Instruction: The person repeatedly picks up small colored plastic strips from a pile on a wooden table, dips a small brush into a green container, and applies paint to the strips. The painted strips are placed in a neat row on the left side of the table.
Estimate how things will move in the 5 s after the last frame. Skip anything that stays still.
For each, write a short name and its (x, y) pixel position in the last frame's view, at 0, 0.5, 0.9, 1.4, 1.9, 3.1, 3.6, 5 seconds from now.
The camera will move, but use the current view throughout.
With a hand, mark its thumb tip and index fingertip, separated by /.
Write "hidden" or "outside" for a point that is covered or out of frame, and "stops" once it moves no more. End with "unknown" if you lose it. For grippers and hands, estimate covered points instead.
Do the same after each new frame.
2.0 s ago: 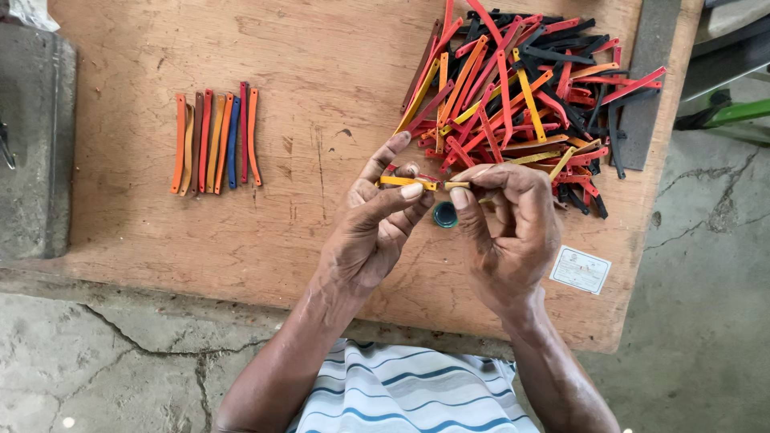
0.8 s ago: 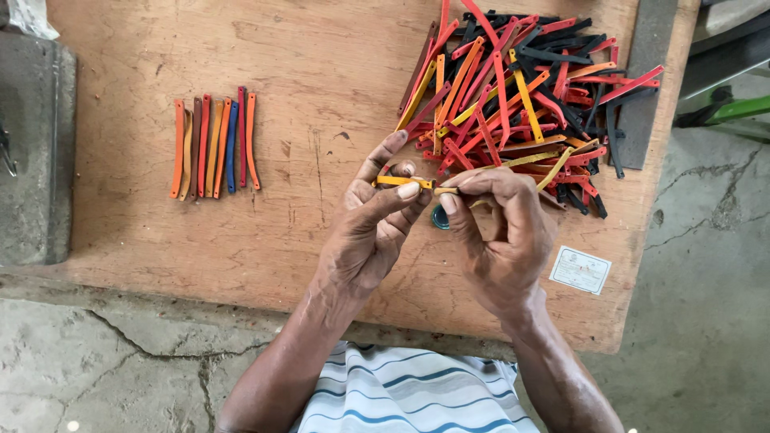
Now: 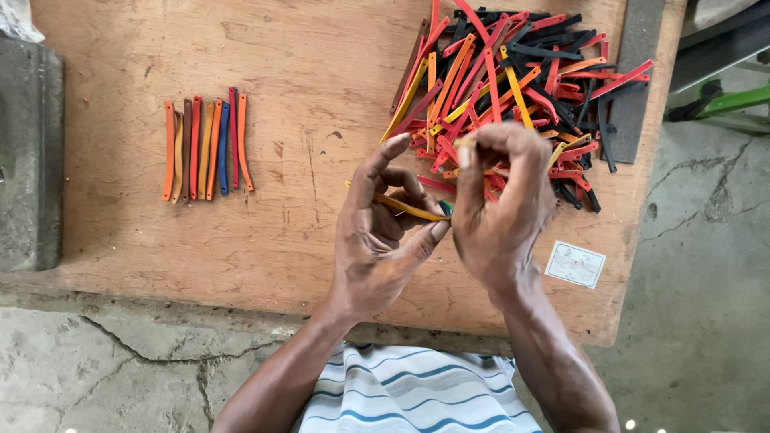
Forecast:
yellow strip: (399, 206) (347, 199) (343, 179) (350, 184) (374, 187) (423, 225) (425, 224) (426, 232)
small tan paint applicator: (464, 142) (478, 171) (475, 182) (478, 194) (467, 197) (464, 175) (469, 177) (455, 174)
left hand: (447, 230)/(399, 139) (378, 217)/(352, 154) (318, 213)/(281, 152) (356, 201)/(375, 188) (380, 189)/(377, 146) (417, 207)/(424, 180) (424, 213)/(431, 183) (420, 214)/(429, 180)
right hand: (465, 145)/(485, 137) (477, 173)/(501, 170) (472, 185)/(496, 182) (478, 196)/(499, 187) (473, 202)/(479, 192) (471, 184)/(484, 168) (470, 188)/(489, 171) (455, 181)/(475, 172)

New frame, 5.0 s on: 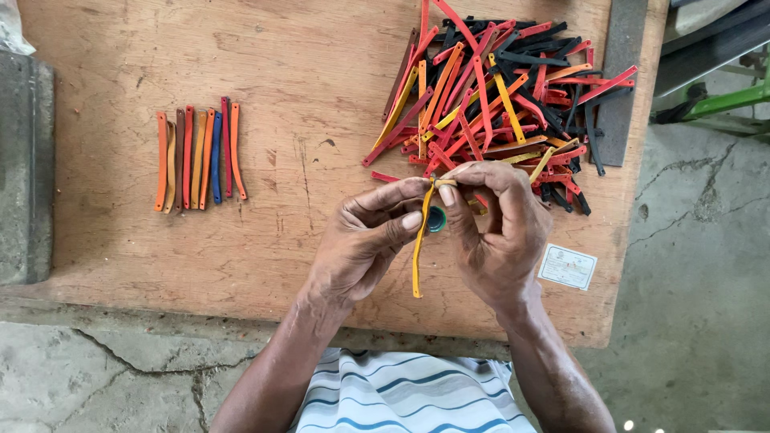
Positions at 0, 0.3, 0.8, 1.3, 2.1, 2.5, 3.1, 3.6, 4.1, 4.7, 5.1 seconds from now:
yellow strip: (419, 239) (419, 239) (420, 239) (418, 237) (420, 237) (416, 228) (406, 221) (408, 218) stops
small tan paint applicator: (446, 182) (451, 182) (446, 182) (449, 187) (452, 178) (430, 221) (446, 219) (445, 218) (446, 216) (442, 197) (434, 190)
left hand: (412, 222)/(421, 188) (410, 221)/(420, 189) (412, 221)/(420, 188) (411, 221)/(419, 188) (413, 222)/(422, 188) (410, 212)/(415, 177) (393, 210)/(398, 192) (393, 217)/(402, 193) (392, 221)/(398, 191) (398, 228)/(405, 189) (400, 229)/(406, 187)
right hand: (446, 188)/(466, 180) (452, 186)/(473, 177) (446, 187)/(467, 178) (451, 192)/(471, 183) (452, 184)/(470, 171) (427, 230)/(442, 215) (451, 223)/(457, 205) (448, 221)/(453, 206) (447, 223)/(452, 210) (445, 205)/(470, 182) (437, 197)/(464, 175)

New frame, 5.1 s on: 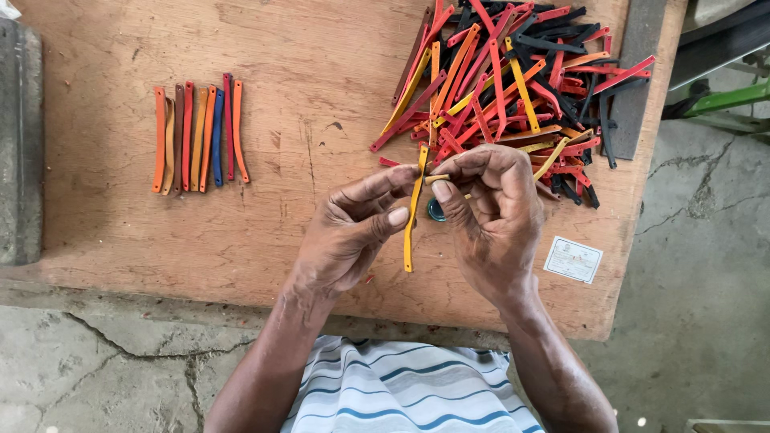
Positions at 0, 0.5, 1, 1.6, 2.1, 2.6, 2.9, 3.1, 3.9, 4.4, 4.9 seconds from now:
yellow strip: (413, 209) (412, 199) (413, 202) (411, 200) (410, 191) (410, 188) (414, 193) (408, 187) (409, 184) (399, 176) (422, 219)
small tan paint applicator: (437, 178) (424, 206) (428, 196) (425, 201) (422, 235) (425, 237) (425, 222) (421, 243) (424, 228) (421, 248) (465, 166)
left hand: (400, 217)/(407, 174) (401, 212)/(405, 166) (403, 220)/(409, 169) (401, 220)/(404, 165) (406, 225)/(402, 156) (404, 231)/(402, 153) (408, 235)/(407, 159) (403, 228)/(400, 150) (405, 227)/(400, 149) (395, 219)/(390, 138) (409, 259)/(419, 181)
right hand: (439, 185)/(467, 163) (427, 213)/(446, 194) (428, 201)/(451, 181) (427, 208)/(447, 187) (425, 243)/(440, 222) (427, 246)/(442, 224) (428, 231)/(446, 209) (424, 252)/(439, 230) (424, 238)/(441, 218) (425, 258)/(440, 237) (468, 174)/(501, 163)

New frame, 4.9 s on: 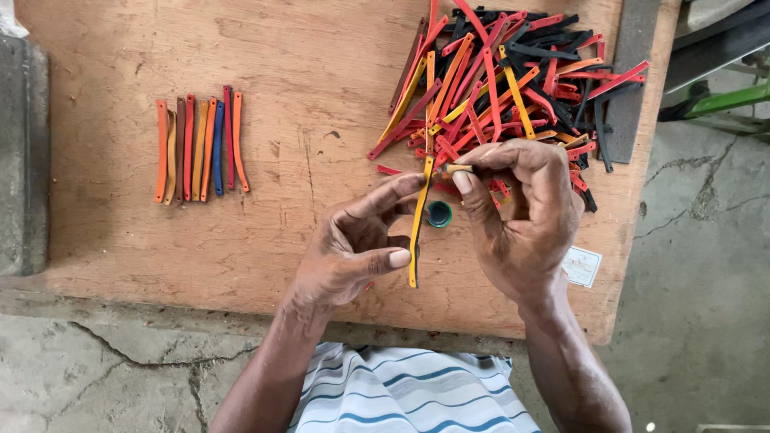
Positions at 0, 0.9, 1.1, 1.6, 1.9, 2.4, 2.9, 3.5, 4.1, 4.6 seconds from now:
yellow strip: (417, 221) (416, 220) (415, 217) (413, 209) (371, 184) (270, 136) (263, 141) (269, 132) (261, 139) (248, 141)
small tan paint applicator: (458, 168) (448, 172) (440, 182) (435, 203) (445, 218) (438, 225) (448, 222) (444, 225) (474, 219) (472, 222)
red strip: (392, 171) (392, 171) (392, 171) (392, 171) (392, 171) (392, 171) (392, 171) (392, 171) (392, 171) (410, 182)
left hand: (405, 261)/(414, 184) (404, 260)/(416, 182) (405, 258)/(413, 181) (404, 250)/(410, 171) (359, 212)/(372, 153) (261, 169)/(263, 104) (238, 138)/(236, 114) (272, 150)/(270, 132) (274, 154)/(272, 127) (414, 193)/(434, 182)
right hand: (461, 176)/(493, 165) (451, 177)/(478, 162) (442, 186)/(466, 169) (437, 207)/(462, 191) (449, 224)/(470, 207) (443, 235)/(459, 213) (453, 231)/(471, 209) (450, 234)/(464, 214) (478, 225)/(498, 209) (475, 228)/(483, 217)

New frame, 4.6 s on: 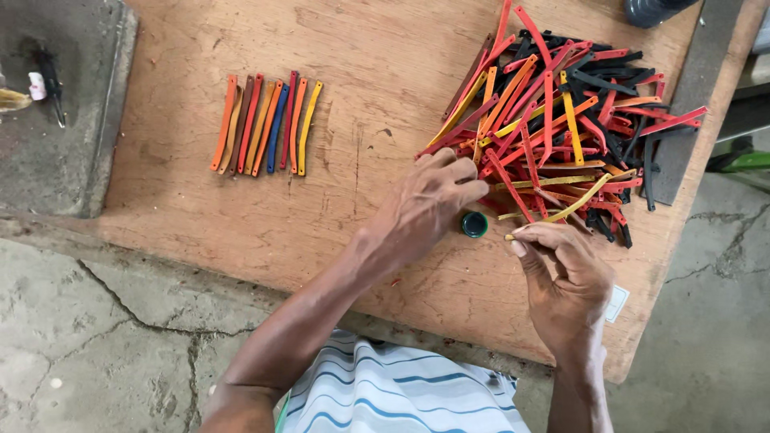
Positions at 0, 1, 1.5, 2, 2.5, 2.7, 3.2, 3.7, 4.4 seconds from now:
small tan paint applicator: (513, 237) (517, 211) (517, 210) (517, 211) (517, 210) (515, 211) (513, 211) (509, 215) (502, 218)
red strip: (477, 199) (489, 215) (489, 216) (486, 213) (485, 213) (484, 214) (483, 217) (482, 222) (483, 228)
left hand: (457, 201)/(478, 193) (476, 223)/(481, 217) (478, 224)/(481, 219) (476, 218)/(481, 214) (475, 220)/(480, 214) (474, 220)/(479, 214) (471, 224)/(476, 216) (474, 229)/(478, 220) (474, 235)/(481, 225)
right hand: (514, 243)/(524, 234) (515, 216)/(538, 202) (515, 214)/(539, 202) (515, 214)/(536, 202) (516, 214)/(538, 203) (516, 215)/(535, 203) (511, 217)/(533, 203) (508, 221)/(527, 207) (503, 223)/(521, 207)

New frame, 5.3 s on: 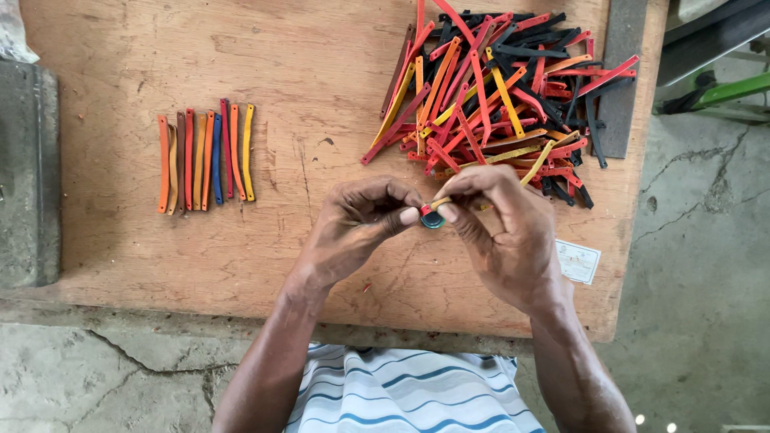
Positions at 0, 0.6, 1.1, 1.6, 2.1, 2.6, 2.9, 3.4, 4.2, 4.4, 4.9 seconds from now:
small tan paint applicator: (440, 202) (442, 186) (440, 186) (429, 193) (435, 191) (413, 218) (429, 208) (424, 196) (430, 199) (426, 199) (427, 224)
red strip: (426, 210) (410, 248) (414, 251) (414, 248) (411, 245) (402, 227) (408, 226) (416, 218) (412, 195) (410, 193) (395, 162)
left hand: (415, 217)/(419, 209) (412, 213)/(415, 202) (411, 213)/(416, 200) (407, 208)/(411, 197) (408, 207)/(409, 196) (396, 189)/(393, 180) (392, 193)/(391, 181) (405, 209)/(401, 182) (408, 218)/(405, 156) (406, 216)/(402, 154) (397, 212)/(384, 128)
right hand: (445, 206)/(460, 186) (442, 192)/(458, 172) (441, 190)/(460, 175) (429, 199)/(445, 184) (435, 198)/(451, 183) (412, 223)/(427, 210) (429, 214)/(448, 201) (425, 200)/(441, 185) (430, 205)/(449, 190) (424, 205)/(442, 191) (430, 231)/(445, 214)

